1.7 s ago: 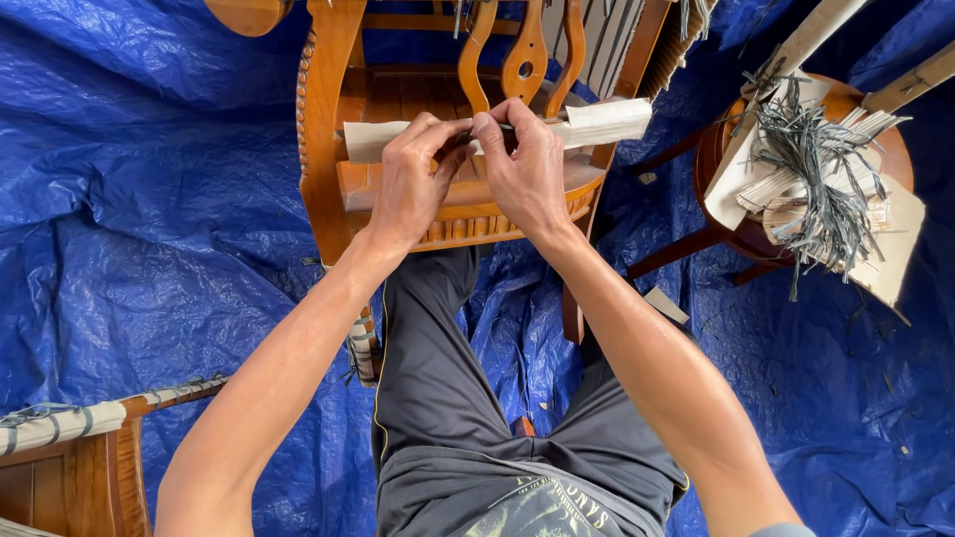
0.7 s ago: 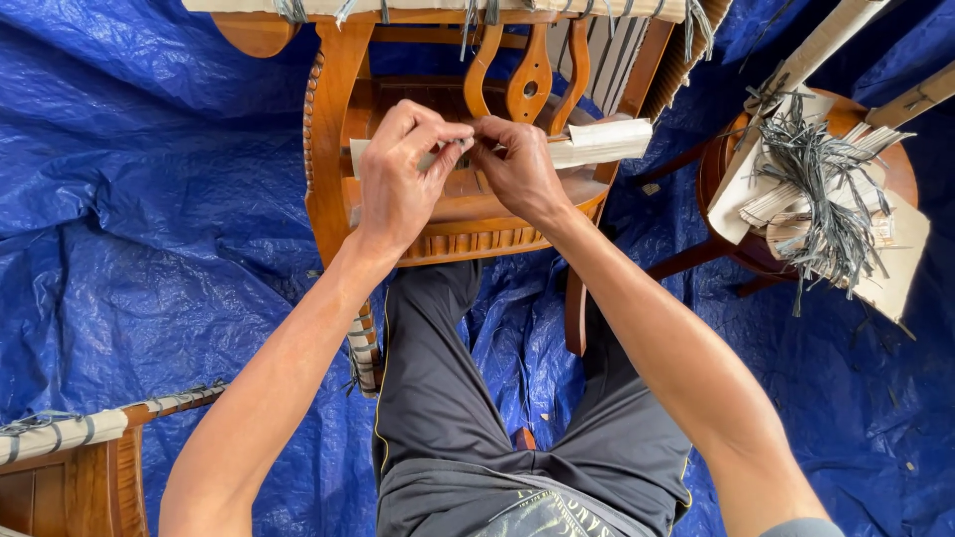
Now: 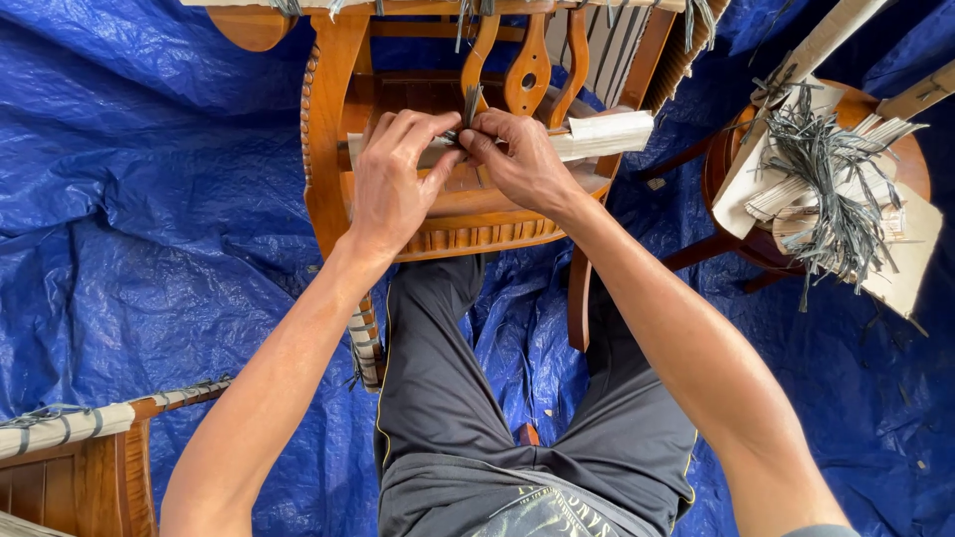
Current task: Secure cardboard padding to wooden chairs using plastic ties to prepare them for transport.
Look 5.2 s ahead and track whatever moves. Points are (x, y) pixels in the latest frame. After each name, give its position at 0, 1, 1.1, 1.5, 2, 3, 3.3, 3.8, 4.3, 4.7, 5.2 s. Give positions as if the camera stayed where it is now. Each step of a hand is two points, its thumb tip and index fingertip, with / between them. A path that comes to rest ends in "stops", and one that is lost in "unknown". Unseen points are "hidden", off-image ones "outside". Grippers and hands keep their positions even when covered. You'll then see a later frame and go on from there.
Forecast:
gray plastic tie: (460, 133) (465, 146) (464, 146) (466, 146) (465, 144) (474, 131) (483, 152) (468, 141) stops
left hand: (457, 160)/(454, 119) (460, 196)/(461, 180) (459, 199)/(464, 181) (473, 203)/(477, 182) (464, 184)/(471, 168) (471, 141)/(471, 130) (468, 152)/(476, 134) (447, 136)/(436, 134) (476, 154)/(468, 146) (472, 133)/(459, 126) (447, 146)/(450, 121)
right hand: (462, 132)/(465, 142) (470, 87)/(464, 77) (468, 79)/(465, 70) (452, 56)/(454, 56) (466, 42)/(473, 41) (486, 124)/(478, 111) (475, 152)/(465, 124) (478, 121)/(487, 129) (469, 131)/(467, 132) (461, 145)/(470, 143) (466, 131)/(470, 141)

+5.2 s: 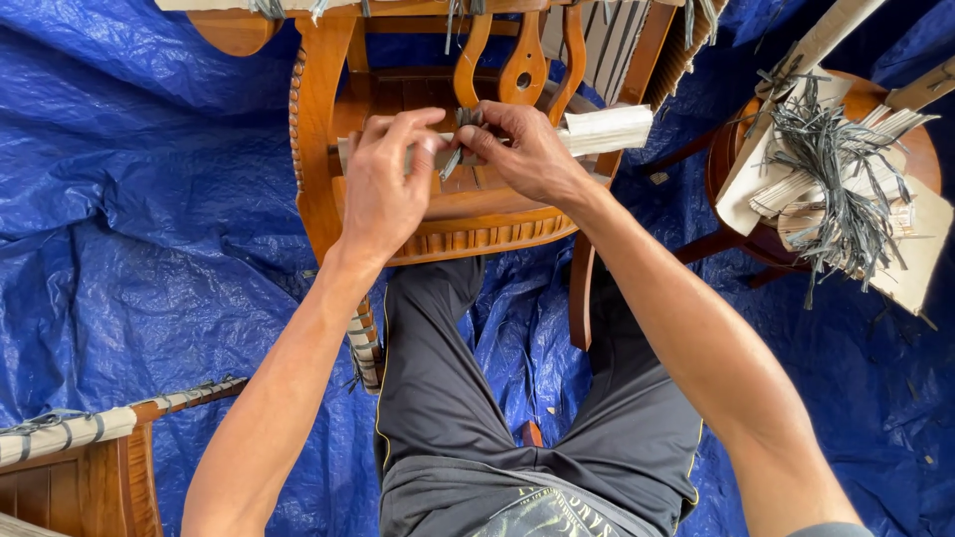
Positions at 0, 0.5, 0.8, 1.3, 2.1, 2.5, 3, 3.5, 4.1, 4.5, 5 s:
left hand: (441, 146)/(444, 121) (451, 151)/(443, 120) (451, 144)/(459, 128) (451, 153)/(435, 148) (470, 196)/(458, 202) (474, 168)/(454, 170) (467, 136)/(453, 138) (449, 143)/(443, 137) (465, 137)/(461, 123) (451, 144)/(443, 142) (447, 147)/(451, 137)
right hand: (461, 131)/(465, 141) (474, 163)/(473, 146) (476, 153)/(469, 139) (471, 137)/(472, 128) (503, 137)/(517, 124) (467, 174)/(470, 159) (469, 173)/(471, 164) (474, 141)/(467, 140) (461, 139)/(462, 139) (461, 131)/(465, 147) (461, 139)/(470, 150)

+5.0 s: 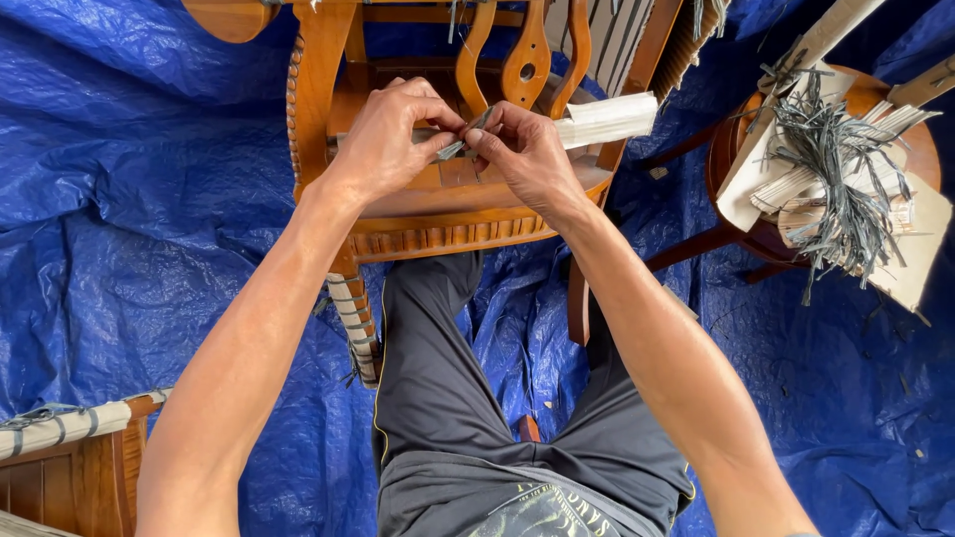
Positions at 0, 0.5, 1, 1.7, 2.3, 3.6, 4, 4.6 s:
gray plastic tie: hidden hidden hidden hidden hidden (903, 202) (837, 218) (702, 251)
left hand: (455, 141)/(459, 131) (459, 144)/(455, 134) (460, 132)/(464, 126) (456, 136)/(451, 133) (470, 147)/(477, 111) (463, 344)/(463, 327) (466, 342)/(465, 326) (483, 338)/(483, 323)
right hand: (470, 133)/(478, 144) (479, 145)/(484, 134) (475, 152)/(482, 135) (481, 151)/(484, 141) (580, 244)/(588, 234) (928, 183)/(923, 191) unknown

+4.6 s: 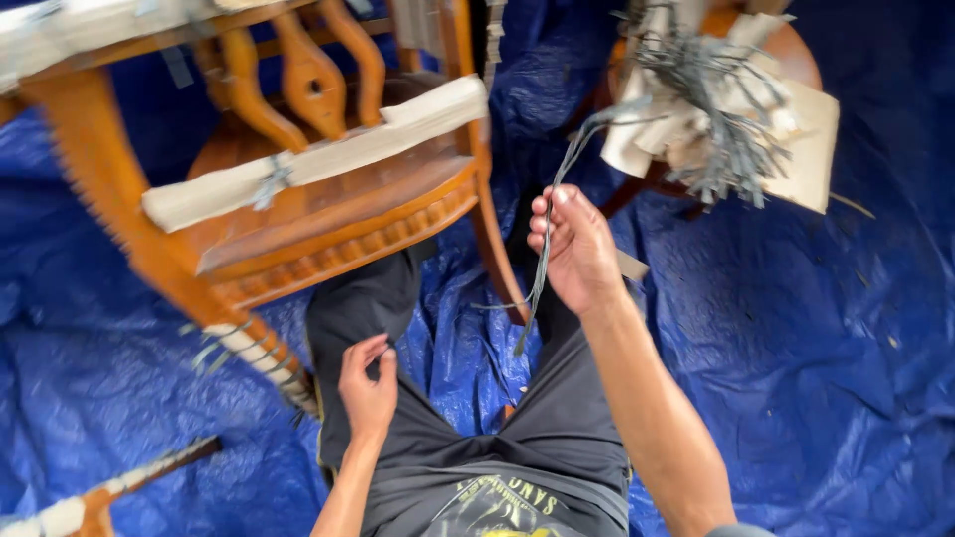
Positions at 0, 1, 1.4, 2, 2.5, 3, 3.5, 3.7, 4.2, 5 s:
gray plastic tie: (551, 216) (273, 209) (289, 206) (242, 188) (217, 174) (217, 167) (218, 182) (233, 181) (243, 175) (234, 170)
left hand: (387, 351)/(382, 337) (248, 199)/(233, 172) (262, 155)/(252, 173) (238, 160)/(226, 155) (227, 181)/(224, 164) (221, 176)/(218, 167) (241, 199)/(190, 162) (266, 218)/(234, 191) (268, 220)/(258, 202) (268, 217)/(268, 200)
right hand: (562, 195)/(555, 199) (278, 196)/(273, 195) (289, 192)/(289, 194) (264, 226)/(267, 238) (187, 131)/(237, 146) (259, 167)/(240, 157) (245, 159)/(247, 151) (243, 167)/(250, 154) (247, 165)/(250, 152) (242, 170)/(245, 165)

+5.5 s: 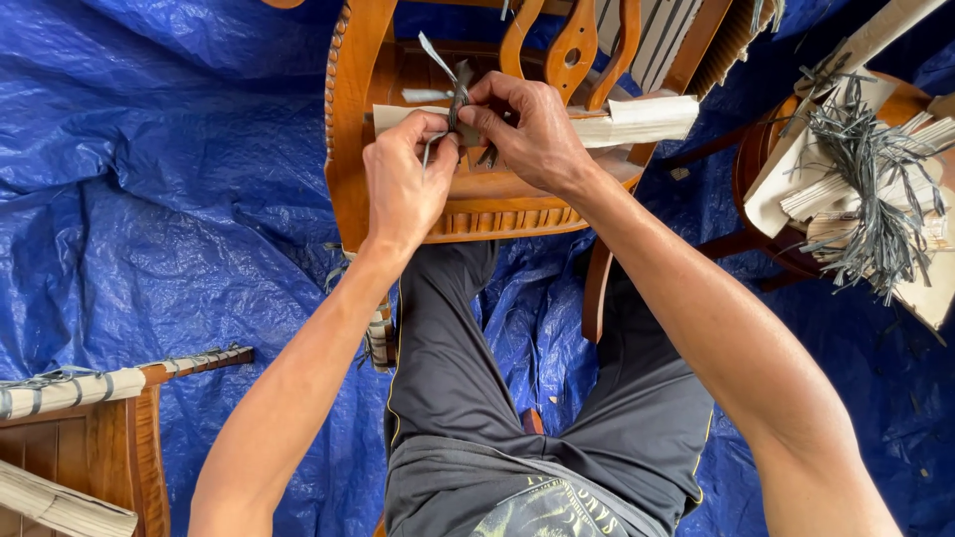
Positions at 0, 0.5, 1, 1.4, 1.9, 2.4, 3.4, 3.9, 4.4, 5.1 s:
gray plastic tie: (455, 107) (461, 97) (462, 118) (463, 120) (460, 126) (466, 127) (466, 125) (467, 117) (459, 120) (452, 118)
left hand: (450, 131)/(448, 122) (470, 93)/(464, 82) (451, 128)/(444, 124) (448, 135)/(448, 92) (425, 117)/(434, 102) (452, 131)/(441, 86) (452, 165)/(443, 163) (446, 166)/(436, 180) (446, 170)/(437, 183) (450, 114)/(437, 115)
right hand: (462, 110)/(469, 112) (466, 128)/(460, 123) (457, 112)/(472, 126) (457, 109)/(467, 126) (459, 107)/(472, 126) (470, 138)/(478, 124) (480, 81)/(490, 80) (473, 110)/(493, 109) (452, 102)/(470, 103) (453, 119)/(455, 113)

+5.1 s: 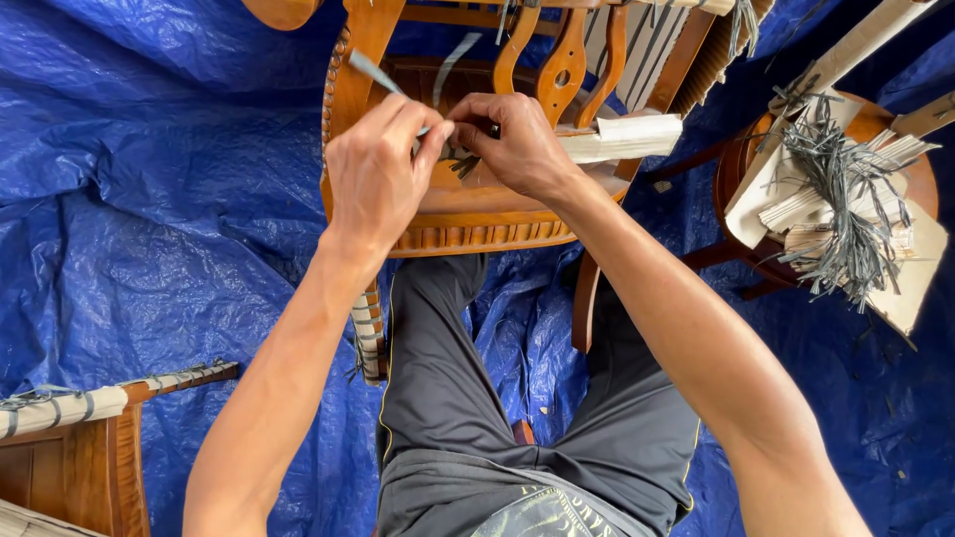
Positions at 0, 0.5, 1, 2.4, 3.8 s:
gray plastic tie: (446, 131) (440, 124) (446, 140) (451, 148) (429, 161)
left hand: (447, 129)/(433, 130) (448, 143)/(430, 116) (414, 122)/(426, 110) (436, 134)/(443, 119) (474, 367)/(474, 341)
right hand: (449, 133)/(451, 127) (453, 124)/(455, 127) (450, 133)/(461, 140) (462, 146)/(463, 128) (799, 273)/(805, 270)

